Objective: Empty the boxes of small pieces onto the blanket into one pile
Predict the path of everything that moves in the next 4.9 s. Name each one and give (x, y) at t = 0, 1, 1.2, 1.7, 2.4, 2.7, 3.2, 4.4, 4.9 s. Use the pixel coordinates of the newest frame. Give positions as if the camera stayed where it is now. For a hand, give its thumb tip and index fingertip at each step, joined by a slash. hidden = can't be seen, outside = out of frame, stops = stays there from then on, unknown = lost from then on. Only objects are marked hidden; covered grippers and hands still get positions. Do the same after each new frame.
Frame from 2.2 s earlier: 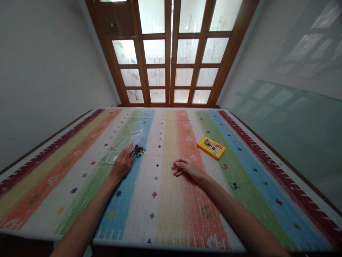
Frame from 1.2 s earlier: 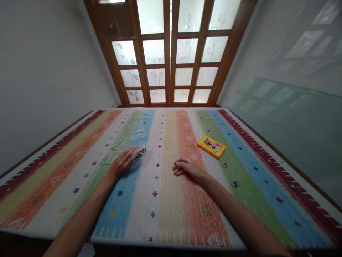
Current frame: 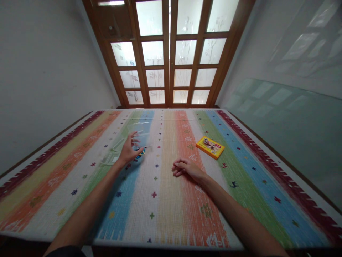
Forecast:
left hand: (143, 147)/(137, 132) (161, 143)/(160, 139) unknown

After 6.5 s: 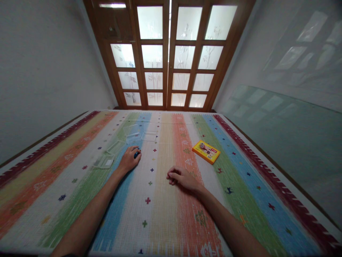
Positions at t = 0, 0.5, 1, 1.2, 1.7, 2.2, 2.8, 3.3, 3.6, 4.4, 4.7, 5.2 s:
yellow hinged plastic box: (206, 151) (206, 151) (206, 151) (206, 151) (206, 151) (205, 152) (200, 154) (181, 176) (179, 179) (145, 160) (106, 147) (106, 145)
bunch of small green pieces: hidden hidden hidden hidden hidden hidden hidden (179, 182) (175, 187) (147, 169) (118, 155) (121, 156)
left hand: (140, 154)/(140, 154) (139, 151)/(140, 153) (141, 154)/(141, 153) (135, 147)/(138, 149) (142, 157)/(141, 148) (139, 154)/(140, 150) (139, 152)/(140, 150) (172, 183)/(173, 165) (169, 179)/(168, 164) (135, 172)/(134, 155) (115, 162)/(103, 149) (115, 160)/(105, 147)
right hand: (168, 175)/(169, 177) (168, 175)/(169, 177) (168, 175)/(169, 177) (168, 175)/(169, 177) (171, 172)/(171, 175) (205, 153)/(204, 148) (199, 162)/(199, 152) (188, 162)/(187, 166) (187, 157)/(187, 159) (183, 155)/(179, 156) (181, 158)/(179, 162) (180, 160)/(178, 164)

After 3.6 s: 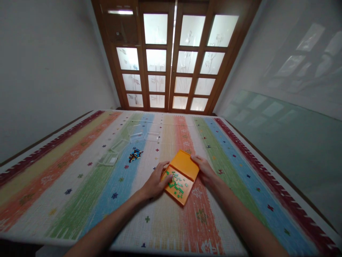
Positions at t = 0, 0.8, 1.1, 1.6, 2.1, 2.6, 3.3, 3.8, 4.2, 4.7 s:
yellow hinged plastic box: (181, 177) (149, 158) (113, 144) (113, 142) (122, 142) (125, 140) (128, 141) (169, 164) (178, 162) (176, 148)
bunch of small green pieces: (177, 185) (151, 166) (123, 152) (126, 153) (129, 152) (132, 155) (132, 157) (132, 157) (135, 153) (135, 153)
left hand: (172, 177)/(171, 163) (140, 168)/(138, 153) (121, 159)/(109, 146) (120, 157)/(111, 145) (124, 158)/(124, 147) (125, 159)/(126, 151) (124, 160)/(127, 151) (160, 171)/(159, 152) (139, 155)/(139, 151) (134, 153)/(134, 155)
right hand: (189, 157)/(189, 159) (185, 154)/(181, 156) (183, 158)/(180, 161) (182, 160)/(180, 164) (181, 160)/(180, 165) (181, 161)/(180, 166) (180, 161)/(180, 166) (172, 189)/(171, 192) (178, 180)/(178, 184) (176, 161)/(176, 164)

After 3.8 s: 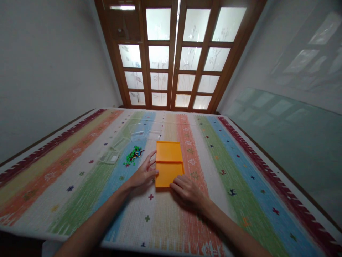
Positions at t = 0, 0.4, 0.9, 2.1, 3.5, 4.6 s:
yellow hinged plastic box: (169, 163) (180, 162) (178, 147) (171, 136) stops
left hand: (161, 171)/(160, 151) (140, 154)/(140, 149) (136, 151)/(136, 154) (128, 150)/(134, 147) (133, 152)/(134, 154) (133, 150)/(135, 151)
right hand: (172, 189)/(172, 192) (179, 180)/(179, 184) (178, 160)/(177, 163) (171, 147)/(170, 146) (185, 169)/(182, 170) (185, 170)/(181, 171)

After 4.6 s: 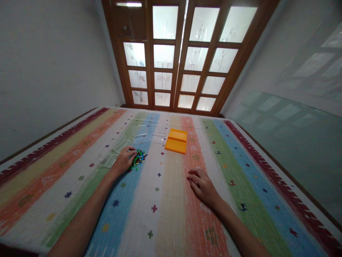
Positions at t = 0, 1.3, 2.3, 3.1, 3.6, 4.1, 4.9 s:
left hand: (136, 154)/(138, 155) (129, 165)/(133, 157) (146, 156)/(145, 152) (150, 158)/(151, 154) (138, 145)/(143, 146) (147, 157)/(144, 148) (148, 157)/(148, 150)
right hand: (191, 179)/(187, 179) (191, 180)/(187, 180) (191, 180)/(186, 180) (191, 181)/(186, 180) (191, 180)/(186, 180) (188, 170)/(184, 162) (179, 159)/(179, 151)

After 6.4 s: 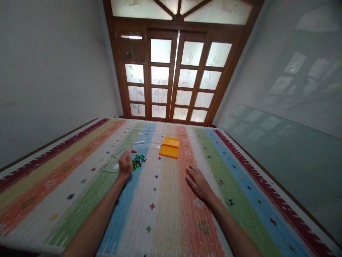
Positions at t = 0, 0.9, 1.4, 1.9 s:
left hand: (129, 151)/(136, 153) (161, 174)/(158, 175) (155, 170)/(148, 172) (159, 172)/(160, 171)

